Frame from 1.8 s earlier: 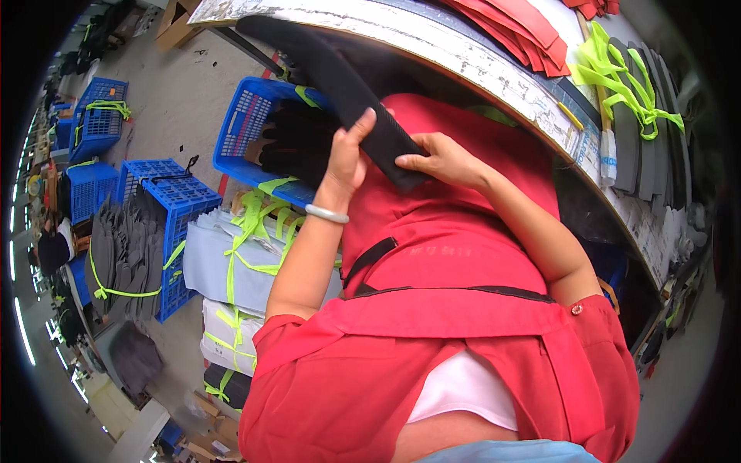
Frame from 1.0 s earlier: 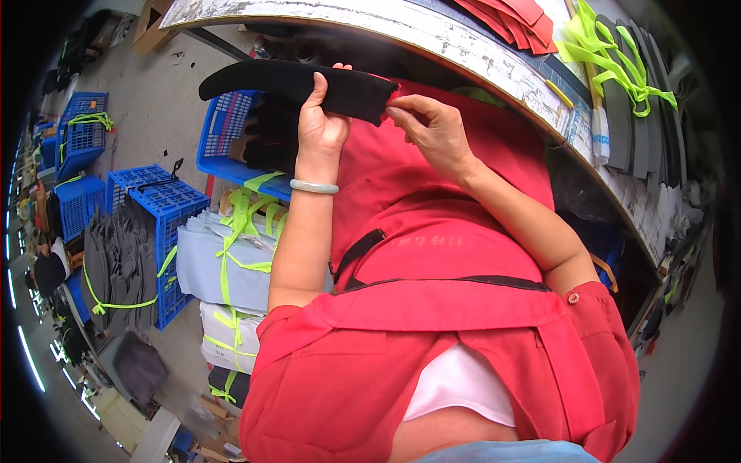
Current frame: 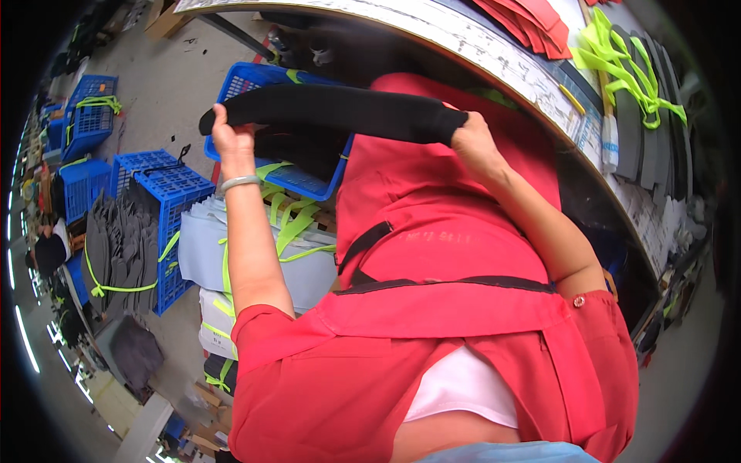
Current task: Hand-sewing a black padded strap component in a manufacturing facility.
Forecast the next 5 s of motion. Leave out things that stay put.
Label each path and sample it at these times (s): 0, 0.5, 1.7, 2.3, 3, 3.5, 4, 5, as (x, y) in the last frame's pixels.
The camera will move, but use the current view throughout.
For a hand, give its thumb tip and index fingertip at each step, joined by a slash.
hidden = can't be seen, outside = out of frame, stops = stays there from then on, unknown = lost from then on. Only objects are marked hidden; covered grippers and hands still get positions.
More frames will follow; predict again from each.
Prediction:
black padded strap: (336, 109) (328, 134) (299, 121) (299, 121) hidden hidden hidden hidden
red and black fabric strap sleeve: hidden outside outside outside outside outside (409, 9) (451, 97)
left hand: (214, 104)/(228, 97) (212, 121)/(227, 115) (344, 153)/(343, 150) (338, 195)/(340, 194) (332, 148)/(335, 143) (438, 79)/(442, 77) (464, 63)/(474, 58) (364, 13)/(365, 9)
right hand: (429, 121)/(422, 115) (415, 151)/(409, 148) (391, 119)/(387, 120) (395, 121)/(392, 121) (524, 50)/(522, 44) (539, 25)/(542, 22) (488, 83)/(495, 61) (615, 157)/(621, 156)

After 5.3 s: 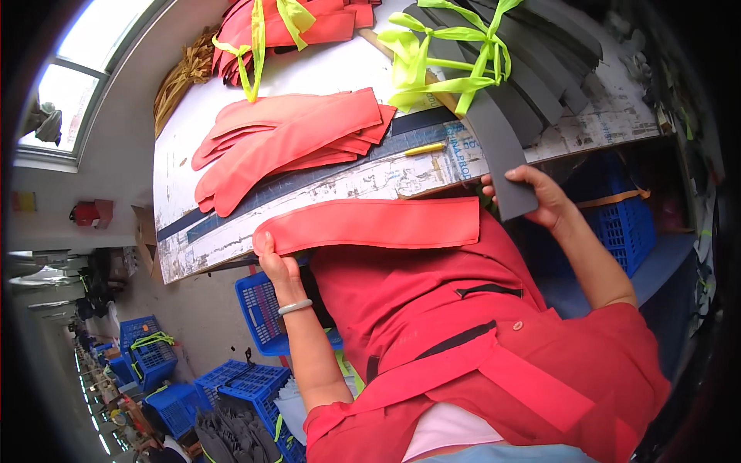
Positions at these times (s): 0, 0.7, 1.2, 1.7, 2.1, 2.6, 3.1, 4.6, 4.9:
red and black fabric strap sleeve: (368, 222) (365, 218) (373, 212) (338, 205) (329, 280) (313, 295) (384, 254) (381, 256) (374, 247)
gray foam padding strip: (492, 133) (464, 120) (297, 235) (366, 233) (387, 280) (390, 298) (393, 295) (409, 281) (426, 247)
left hand: (265, 232)/(265, 224) (266, 230)/(266, 222) (268, 227)/(268, 220) (278, 223)/(268, 217) (259, 270)/(262, 253) (263, 286)/(278, 260) (277, 289)/(296, 258) (328, 284)/(330, 273) (352, 287)/(353, 283)
right hand: (510, 174)/(491, 172) (455, 168)/(430, 155) (402, 292)/(370, 260) (439, 251)/(411, 210) (300, 265)/(302, 254) (294, 276)/(303, 252) (304, 279)/(305, 267) (345, 283)/(348, 280) (349, 270)/(349, 259)

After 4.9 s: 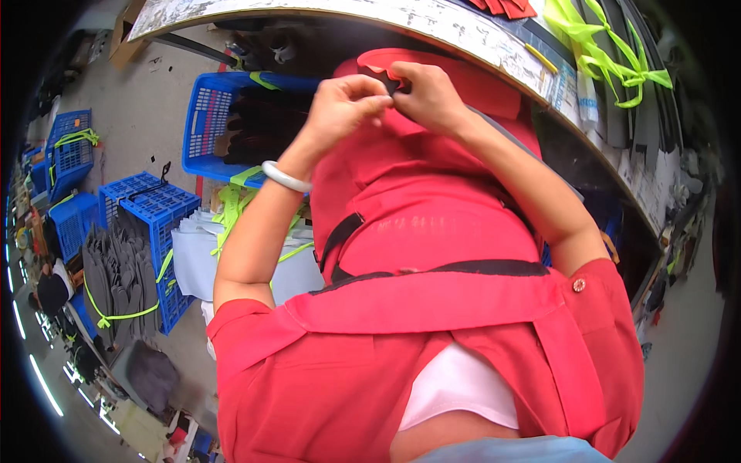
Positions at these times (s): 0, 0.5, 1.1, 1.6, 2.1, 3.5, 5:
red and black fabric strap sleeve: (465, 83) (457, 75) (249, 13) (336, 54) (352, 66) (335, 52) (328, 52)
gray foam padding strip: (498, 127) (492, 139) (478, 167) (439, 140) (483, 181) (475, 174) (443, 145)
left hand: (392, 109)/(394, 106) (392, 93)/(394, 89) (241, 30)/outside (340, 38)/(374, 29) (349, 46)/(367, 44) (376, 53)/(383, 55) (362, 58)/(371, 50)
right hand: (385, 95)/(392, 85) (388, 78)/(395, 62) (337, 37)/outside (364, 43)/(348, 0) (406, 124)/(374, 86) (406, 120)/(382, 88) (386, 102)/(365, 79)

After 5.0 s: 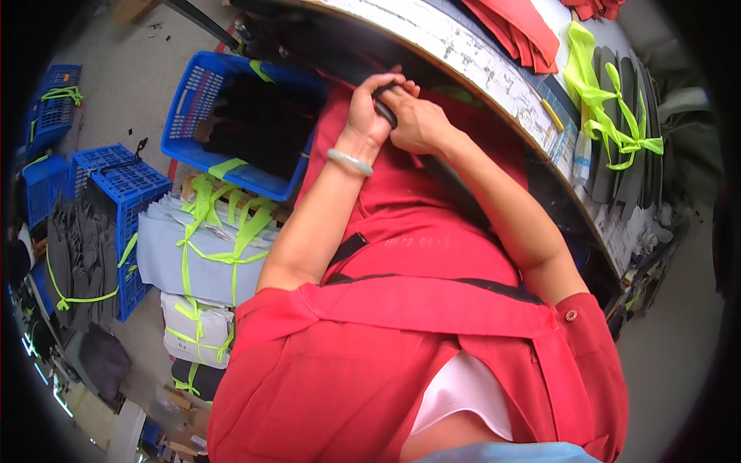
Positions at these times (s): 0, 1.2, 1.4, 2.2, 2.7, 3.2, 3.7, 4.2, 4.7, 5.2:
red and black fabric strap sleeve: (353, 60) (352, 62) (353, 61) (347, 61) (350, 60) (350, 62) (352, 68) (363, 65) (361, 70) (369, 76)
gray foam padding strip: (446, 179) (451, 188) (445, 176) (448, 177) (407, 145) (427, 169) (404, 142) (402, 137) (388, 125) (401, 130)
left hand: (386, 75)/(397, 69) (389, 77)/(396, 74) (379, 67)/(393, 68) (375, 68)/(399, 73) (392, 78)/(398, 79) (384, 68)/(391, 71) (366, 67)/(390, 69) (388, 74)/(401, 75) (381, 66)/(388, 70) (388, 72)/(403, 74)
right hand: (400, 126)/(382, 97) (398, 146)/(387, 115) (396, 131)/(382, 102) (405, 140)/(386, 100) (413, 161)/(397, 122) (395, 131)/(384, 108) (413, 159)/(391, 119) (412, 150)/(394, 118) (401, 140)/(396, 121) (413, 124)/(391, 109)

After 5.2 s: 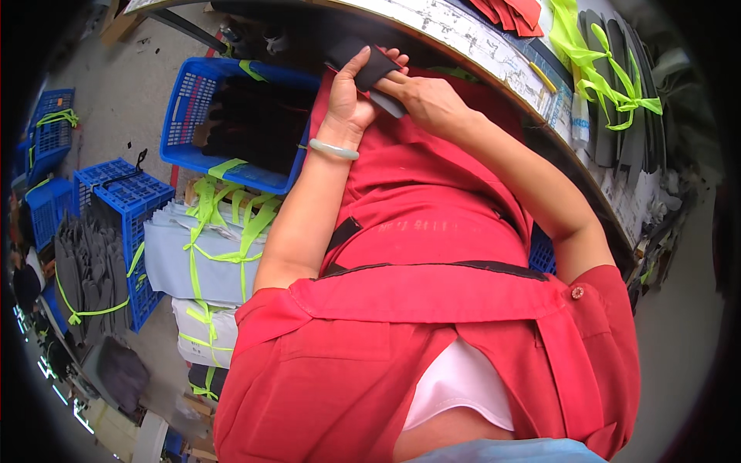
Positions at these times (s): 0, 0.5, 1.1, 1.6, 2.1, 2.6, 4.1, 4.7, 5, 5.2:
red and black fabric strap sleeve: (350, 56) (338, 53) (316, 42) (358, 15) outside (352, 3) (299, 37) (322, 28) (319, 41) (325, 37)
left hand: (368, 50)/(384, 50) (363, 52)/(372, 51) (354, 50)/(362, 47) (403, 91)/(412, 88) (403, 60)/(412, 83) (395, 64)/(400, 56) (370, 84)/(381, 91) (362, 78)/(368, 92) (338, 74)/(353, 86) (337, 80)/(355, 86)
right hand: (400, 98)/(376, 85) (411, 112)/(391, 99) (381, 88)/(367, 85) (344, 46)/(322, 55) outside/(375, 3) (378, 15)/(358, 20) (423, 93)/(416, 78) (384, 82)/(376, 85) (390, 91)/(380, 95) (397, 93)/(384, 98)

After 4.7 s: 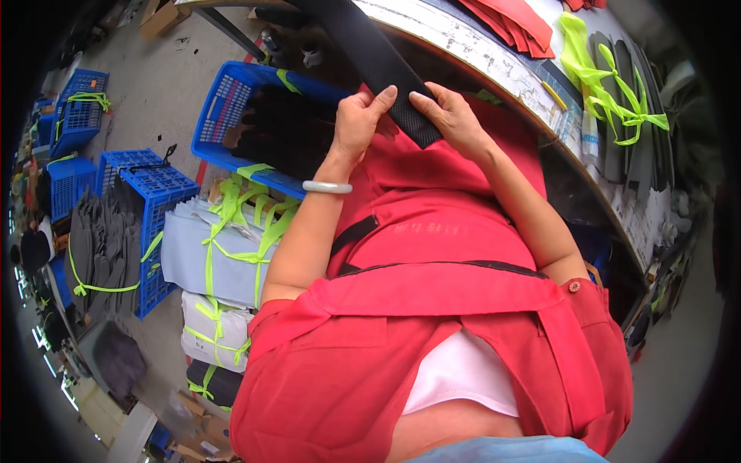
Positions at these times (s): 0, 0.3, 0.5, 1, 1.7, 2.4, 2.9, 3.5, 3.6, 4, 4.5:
red and black fabric strap sleeve: (361, 44) (358, 56) (363, 53) (331, 65) (222, 80) (356, 217) (357, 217) (356, 204) (360, 200) (361, 184) (348, 184)
left hand: (393, 91)/(397, 104) (373, 86)/(385, 97) (371, 91)/(386, 99) (341, 85)/(357, 101) outside (416, 115)/(406, 117) (412, 127)/(404, 129) (400, 82)/(397, 84) (401, 79)/(398, 84) (387, 71)/(397, 79) (414, 78)/(416, 83)
right hand: (412, 95)/(405, 99) (417, 103)/(408, 107) (422, 105)/(411, 110) (412, 125)/(407, 132) (413, 88)/(402, 78) (393, 82)/(409, 94) (386, 90)/(402, 110) (372, 152)/(371, 158) (368, 156)/(370, 166) (431, 131)/(428, 132) (537, 84)/(539, 80)

